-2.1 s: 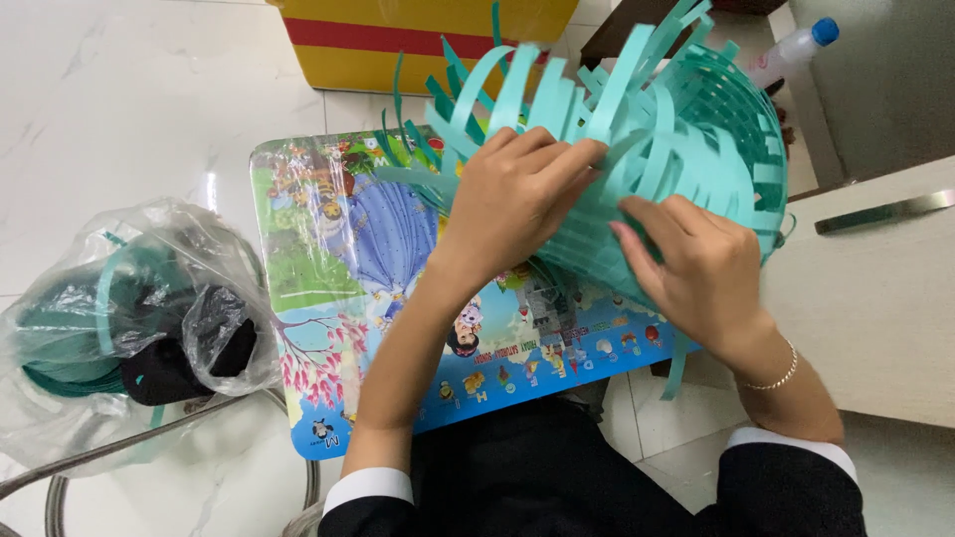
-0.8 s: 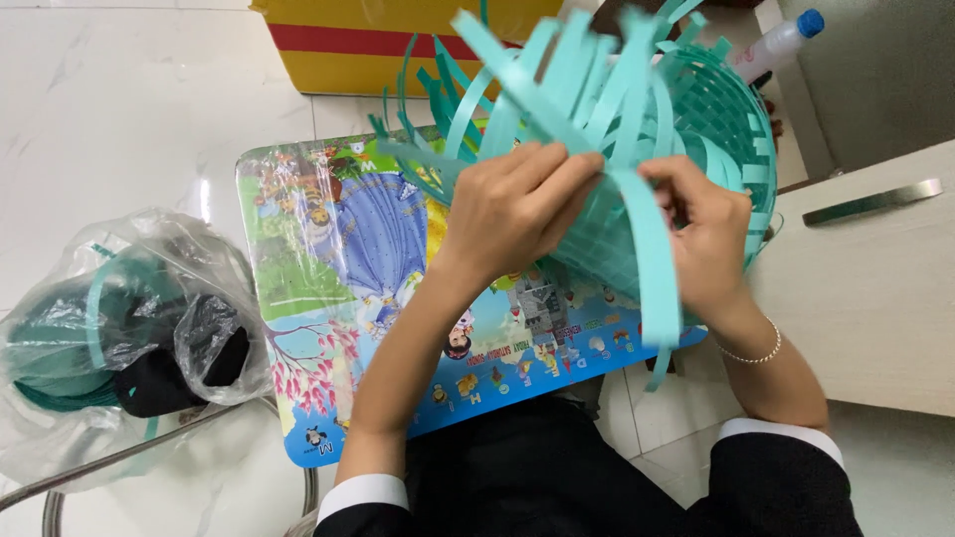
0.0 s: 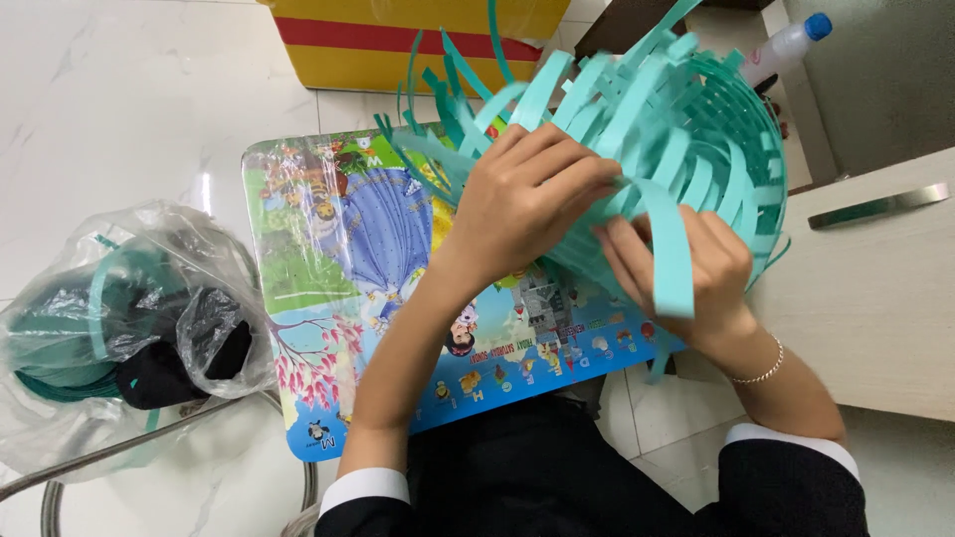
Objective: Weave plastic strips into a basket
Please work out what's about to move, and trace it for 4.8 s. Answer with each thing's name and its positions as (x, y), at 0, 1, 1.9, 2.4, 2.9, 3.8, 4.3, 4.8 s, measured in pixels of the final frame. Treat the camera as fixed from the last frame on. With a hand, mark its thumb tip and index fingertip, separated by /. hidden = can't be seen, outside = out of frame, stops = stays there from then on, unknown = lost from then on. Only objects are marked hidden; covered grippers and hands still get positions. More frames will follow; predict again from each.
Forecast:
teal woven plastic basket: (634, 176) (629, 196) (630, 194) (645, 200) (651, 197) (640, 195) (640, 210) (640, 207)
left hand: (606, 168)/(617, 174) (526, 249)/(560, 229) (576, 215)/(563, 191) (632, 210)/(621, 137) (605, 194)/(671, 227) (621, 185)/(645, 194) (482, 146)/(507, 129) (499, 101)/(539, 126)
right hand: (605, 229)/(618, 229) (597, 288)/(594, 278) (629, 274)/(616, 275) (644, 217)/(660, 197) (624, 188)/(636, 175) (588, 256)/(604, 244) (559, 246)/(582, 241) (575, 263)/(589, 251)

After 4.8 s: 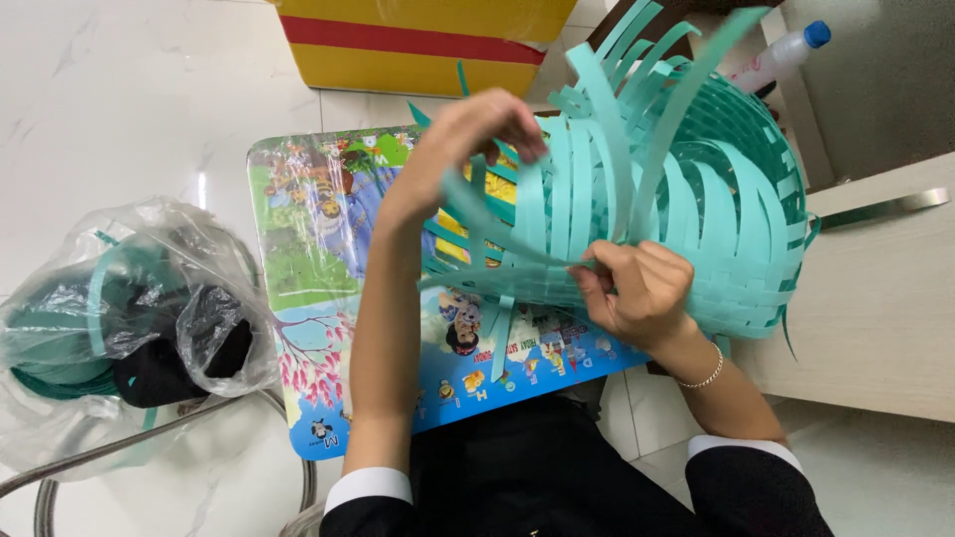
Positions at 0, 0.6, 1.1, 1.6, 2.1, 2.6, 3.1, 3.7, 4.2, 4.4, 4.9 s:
teal woven plastic basket: (639, 212) (643, 217) (659, 205) (649, 202) (653, 218) (650, 222) (648, 215) (675, 242) (650, 227) (653, 222) (664, 226)
left hand: (503, 106)/(540, 131) (582, 231)/(578, 210) (539, 247)/(539, 249) (509, 204)/(505, 220) (525, 189)/(542, 198) (526, 188)/(539, 191) (581, 261)/(620, 259) (670, 301)/(645, 330) (565, 337)/(509, 341) (498, 295)/(467, 304) (525, 222)/(524, 209)
right hand: (575, 267)/(588, 255) (583, 252)/(598, 241) (564, 193)/(573, 183) (531, 233)/(520, 223) (533, 260)/(535, 231) (501, 279)/(516, 253) (500, 253)/(494, 225) (519, 227)/(524, 198) (520, 235)/(532, 215) (528, 228)/(550, 212) (560, 216)/(578, 197)

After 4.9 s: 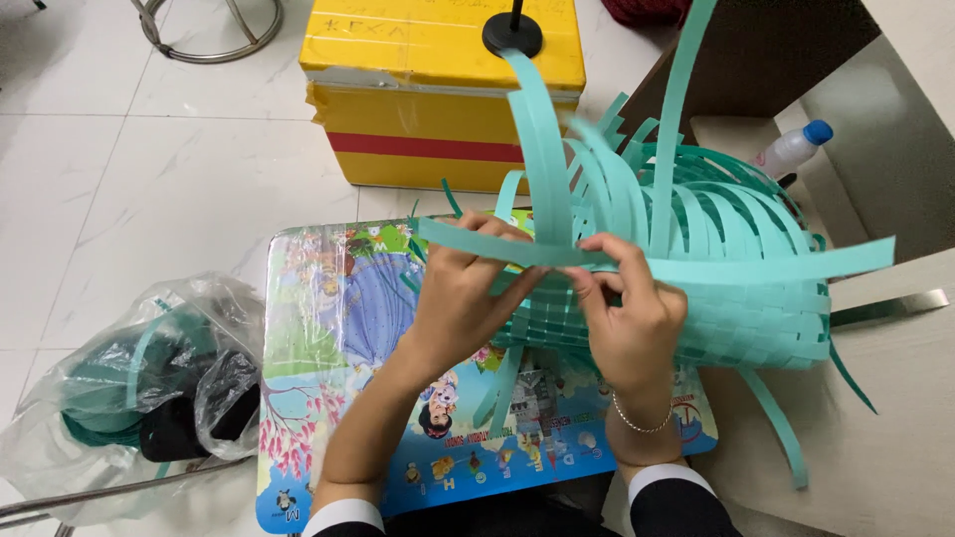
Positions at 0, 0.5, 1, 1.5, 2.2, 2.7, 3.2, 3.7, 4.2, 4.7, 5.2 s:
teal woven plastic basket: (657, 272) (659, 264) (660, 265) (643, 254) (634, 241) (621, 241) (620, 250) (609, 254) (607, 256) (606, 250) (598, 255)
left hand: (541, 268)/(538, 256) (543, 291)/(553, 305) (556, 290)/(548, 310) (516, 256)/(536, 249) (499, 226)/(517, 238) (463, 201)/(489, 218) (482, 215)/(479, 224) (483, 222)/(443, 240) (479, 211)/(453, 221) (474, 182)/(472, 174) (474, 183)/(470, 180)
right hand: (570, 263)/(583, 248) (572, 244)/(584, 237) (577, 235)/(581, 229) (552, 272)/(550, 246) (608, 305)/(656, 213) (597, 295)/(637, 214) (590, 305)/(632, 229) (578, 301)/(603, 242) (587, 308)/(610, 246) (639, 299)/(697, 214) (627, 293)/(680, 206)

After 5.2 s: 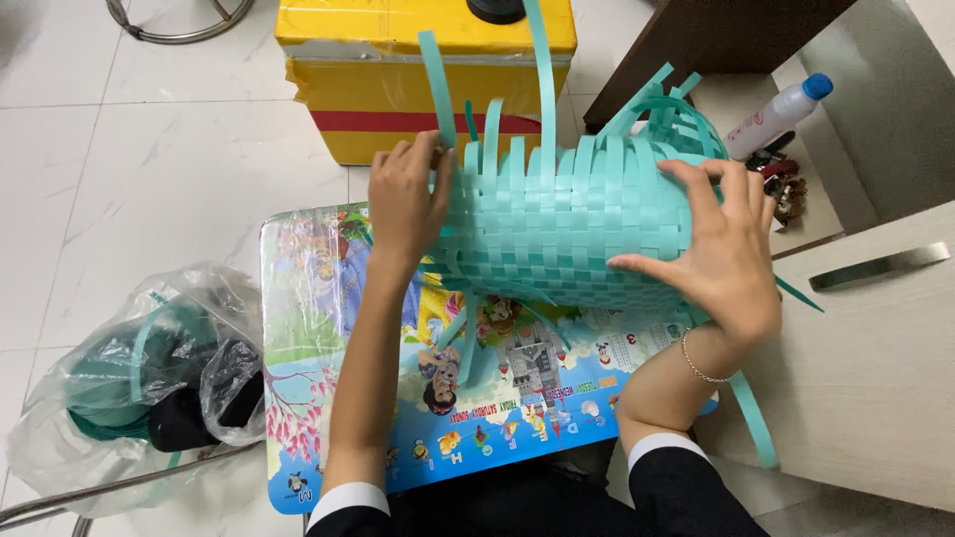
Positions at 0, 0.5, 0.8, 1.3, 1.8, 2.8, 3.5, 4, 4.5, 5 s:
left hand: (449, 151)/(445, 148) (449, 190)/(442, 200) (450, 191)/(448, 203) (460, 186)/(432, 181) (468, 194)/(447, 194) (507, 235)/(473, 160) (504, 235)/(453, 193) (513, 266)/(476, 185) (517, 279)/(487, 188) (518, 273)/(487, 194)
right hand: (613, 259)/(666, 165) (603, 260)/(651, 175) (603, 264)/(650, 179) (604, 266)/(654, 178) (599, 260)/(643, 179) stops

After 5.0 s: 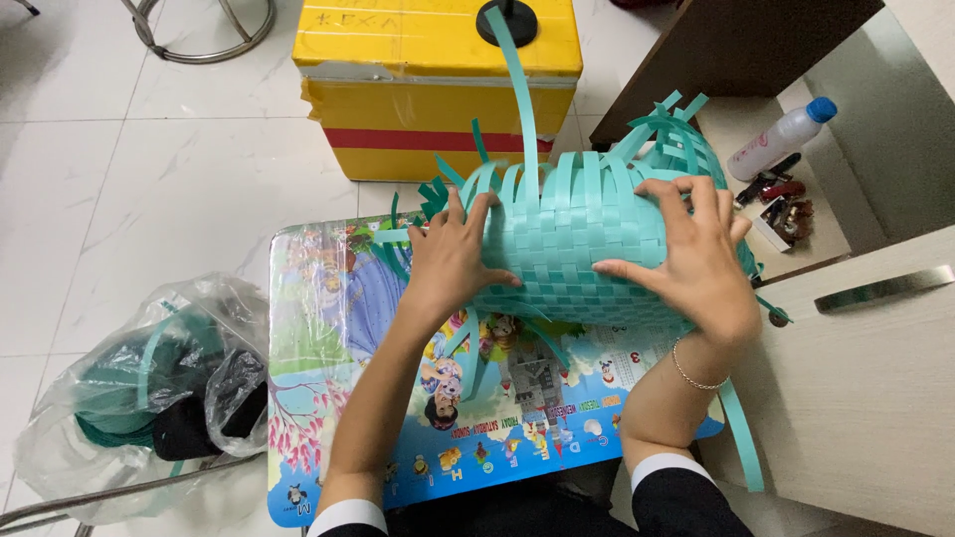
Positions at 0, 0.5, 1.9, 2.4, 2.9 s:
left hand: (522, 285)/(493, 209) (519, 273)/(497, 194) (516, 267)/(487, 193) (515, 264)/(483, 194) (508, 269)/(495, 190)
right hand: (597, 267)/(639, 195) (606, 259)/(646, 196) (598, 257)/(642, 193) (597, 255)/(642, 188) (649, 275)/(679, 218)

